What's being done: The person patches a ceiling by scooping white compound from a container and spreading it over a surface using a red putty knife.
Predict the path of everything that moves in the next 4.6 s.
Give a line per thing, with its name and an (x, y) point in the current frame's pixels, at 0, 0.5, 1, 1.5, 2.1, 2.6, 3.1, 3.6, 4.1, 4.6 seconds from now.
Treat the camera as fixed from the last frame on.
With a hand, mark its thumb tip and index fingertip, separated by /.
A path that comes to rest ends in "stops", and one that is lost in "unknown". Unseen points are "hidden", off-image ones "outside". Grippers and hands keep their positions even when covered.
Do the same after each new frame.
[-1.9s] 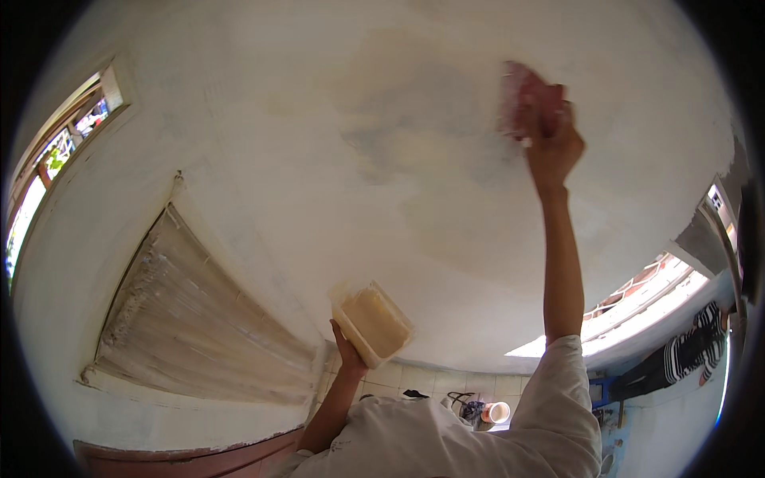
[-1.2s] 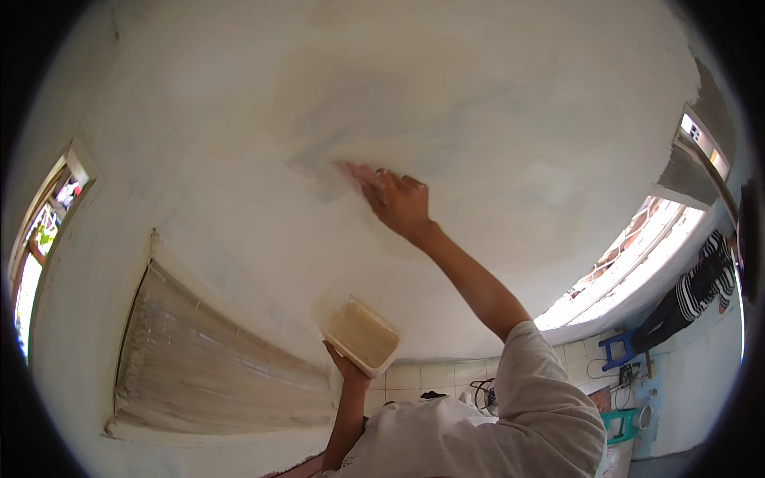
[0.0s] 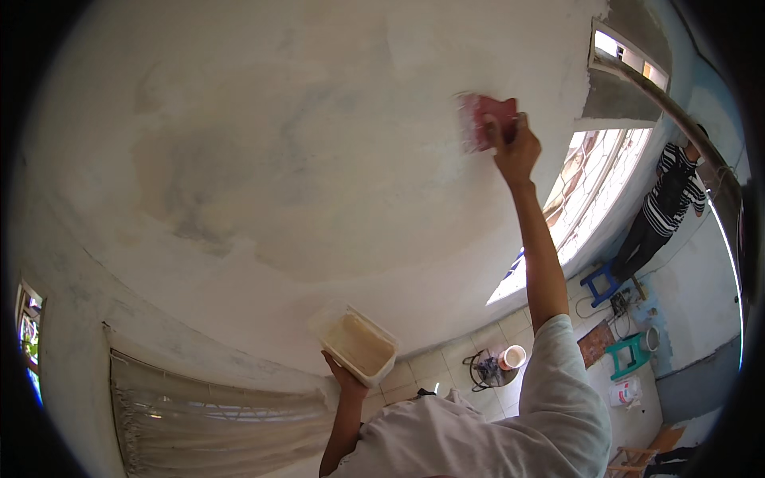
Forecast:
red putty knife: (488, 121) (407, 183) (525, 152) (493, 133) (428, 180) (448, 205) (530, 127) (531, 111) (462, 158) (435, 196)
right hand: (486, 118)/(507, 123) (409, 185)/(428, 178) (525, 149)/(533, 155) (491, 134)/(508, 128) (438, 184)/(437, 175) (460, 202)/(463, 191) (522, 131)/(534, 128) (529, 114)/(542, 112) (468, 157)/(474, 153) (451, 186)/(460, 182)

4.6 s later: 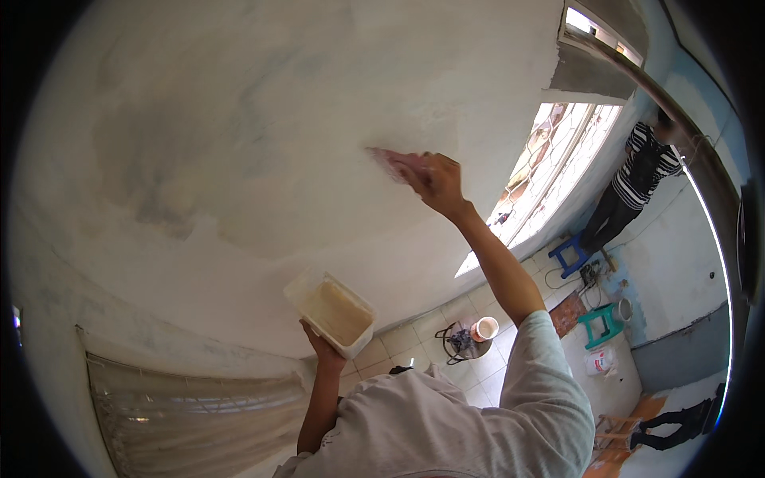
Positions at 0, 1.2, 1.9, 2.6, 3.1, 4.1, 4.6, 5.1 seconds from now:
red putty knife: (397, 165) (485, 150) (383, 276) (447, 119) (483, 131) (404, 172) (394, 143) (429, 201)
plastic container of compound: (331, 312) (322, 318) (321, 334) (336, 314) (334, 315) (325, 314) (330, 319) (329, 326)
left hand: (301, 321)/(323, 303) (292, 325)/(311, 305) (291, 341)/(307, 320) (307, 320)/(322, 303) (306, 321)/(324, 302) (307, 320)/(318, 301) (324, 328)/(313, 308) (301, 332)/(312, 316)
right hand: (414, 155)/(423, 151) (497, 148)/(489, 134) (373, 275)/(371, 287) (459, 114)/(458, 114) (496, 125)/(499, 130) (425, 186)/(420, 161) (402, 167)/(389, 143) (434, 213)/(435, 206)

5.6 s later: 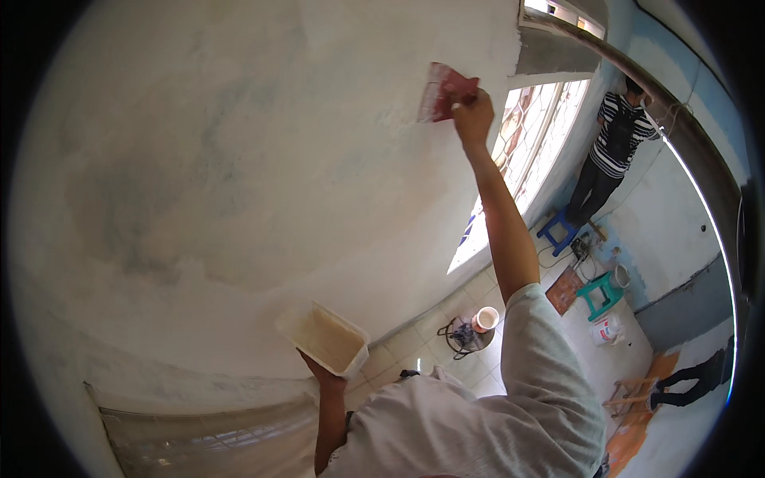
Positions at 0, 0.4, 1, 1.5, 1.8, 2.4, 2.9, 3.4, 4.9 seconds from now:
red putty knife: (447, 93) (419, 216) (318, 377) (311, 386) (319, 392) (327, 380) (290, 365) (170, 234) (206, 168)
plastic container of compound: (325, 339) (336, 337) (327, 387) (338, 391) (332, 394) (334, 379) (312, 388) (295, 403) (283, 386)
left hand: (314, 347)/(314, 328) (299, 345)/(319, 323) (304, 383)/(317, 357) (299, 395)/(311, 364) (294, 403)/(312, 370) (296, 393)/(304, 370) (286, 406)/(288, 382) (275, 428)/(272, 402) (256, 404)/(262, 379)
right hand: (458, 101)/(468, 96) (438, 210)/(434, 212) (342, 377)/(324, 364) (329, 381)/(309, 366) (336, 385)/(315, 372) (340, 362)/(326, 352) (298, 345)/(286, 350) (186, 231)/(167, 228) (232, 172)/(212, 146)

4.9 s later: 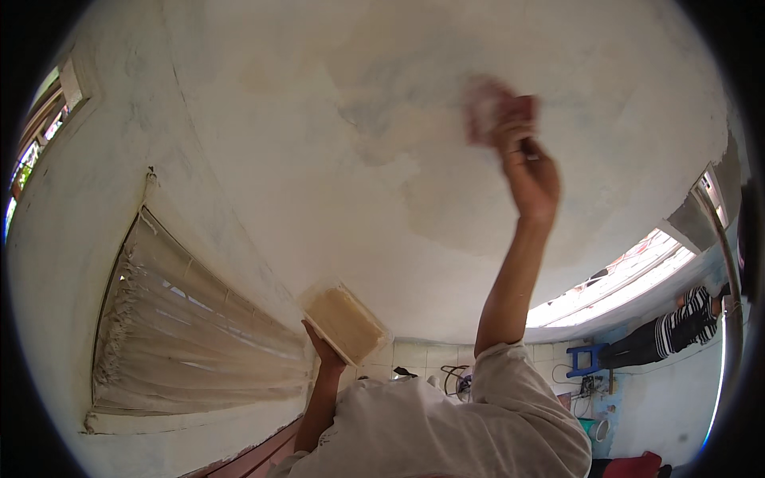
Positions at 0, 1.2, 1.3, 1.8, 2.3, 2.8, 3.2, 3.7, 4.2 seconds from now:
red putty knife: (501, 114) (428, 291) (419, 316) (401, 353) (401, 355) (398, 353) (392, 354) (438, 337) (465, 304)
plastic container of compound: (344, 323) (369, 321) (372, 328) (378, 354) (390, 362) (400, 365) (395, 365) (394, 351) (397, 317)
left hand: (304, 321)/(326, 303) (321, 313)/(349, 296) (324, 316)/(354, 298) (371, 341)/(382, 325) (367, 343)/(383, 328) (366, 343)/(390, 326) (354, 352)/(383, 332) (368, 348)/(371, 326) (359, 320)/(380, 298)
right hand: (522, 137)/(522, 106) (444, 301)/(437, 286) (428, 333)/(427, 322) (420, 365)/(415, 346) (423, 366)/(410, 346) (415, 360)/(406, 332) (413, 364)/(399, 338) (452, 334)/(448, 318) (482, 308)/(475, 291)

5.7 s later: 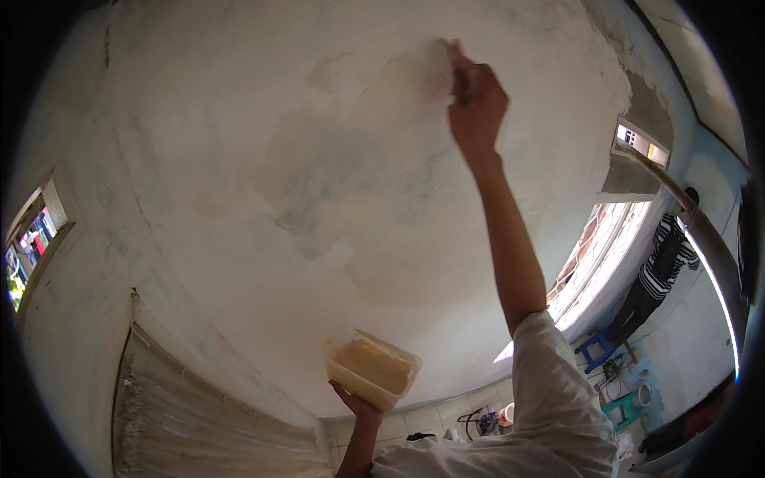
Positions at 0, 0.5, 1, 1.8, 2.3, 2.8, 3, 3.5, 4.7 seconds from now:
red putty knife: (455, 66) (324, 193) (311, 206) (292, 175) (356, 44) (293, 225) (362, 34) (275, 222) (379, 112)
plastic container of compound: (372, 368) (377, 374) (366, 378) (362, 380) stops
left hand: (329, 383)/(351, 362) (334, 389)/(355, 369) (327, 397)/(348, 374) (325, 399)/(344, 376) (321, 405)/(340, 381) unknown
right hand: (458, 76)/(451, 58) (351, 206)/(336, 196) (320, 233)/(307, 212) (308, 201)/(293, 178) (370, 85)/(354, 60) (323, 232)/(298, 229) (376, 57)/(358, 41) (305, 222)/(283, 216) (382, 149)/(375, 125)

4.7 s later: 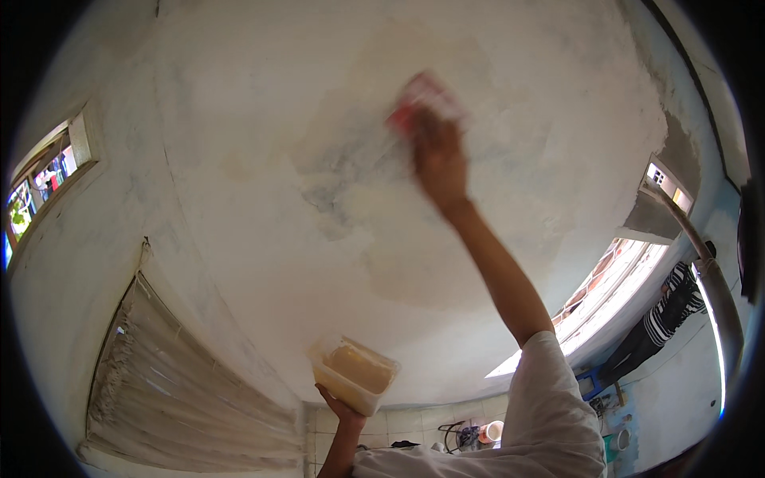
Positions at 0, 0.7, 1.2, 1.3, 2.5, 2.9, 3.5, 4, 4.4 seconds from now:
red putty knife: (424, 106) (531, 92) (420, 182) (484, 135) (401, 367) (375, 395) (375, 401) (382, 408) (399, 404)
plastic container of compound: (354, 373) (366, 371) (368, 370) (363, 371) (342, 394) (356, 408) (379, 418) stops
left hand: (317, 386)/(339, 368) (328, 380)/(352, 363) (330, 378)/(354, 361) (326, 381)/(350, 363) (309, 392)/(329, 375) (339, 398)/(360, 385) (347, 404)/(368, 391) (342, 409)/(365, 396) (337, 411)/(357, 397)
right hand: (422, 143)/(419, 119) (518, 113)/(521, 93) (441, 201)/(432, 192) (492, 144)/(488, 146) (411, 373)/(414, 363) (390, 403)/(387, 386) (399, 408)/(386, 386) (402, 410)/(392, 394) (417, 401)/(410, 388)

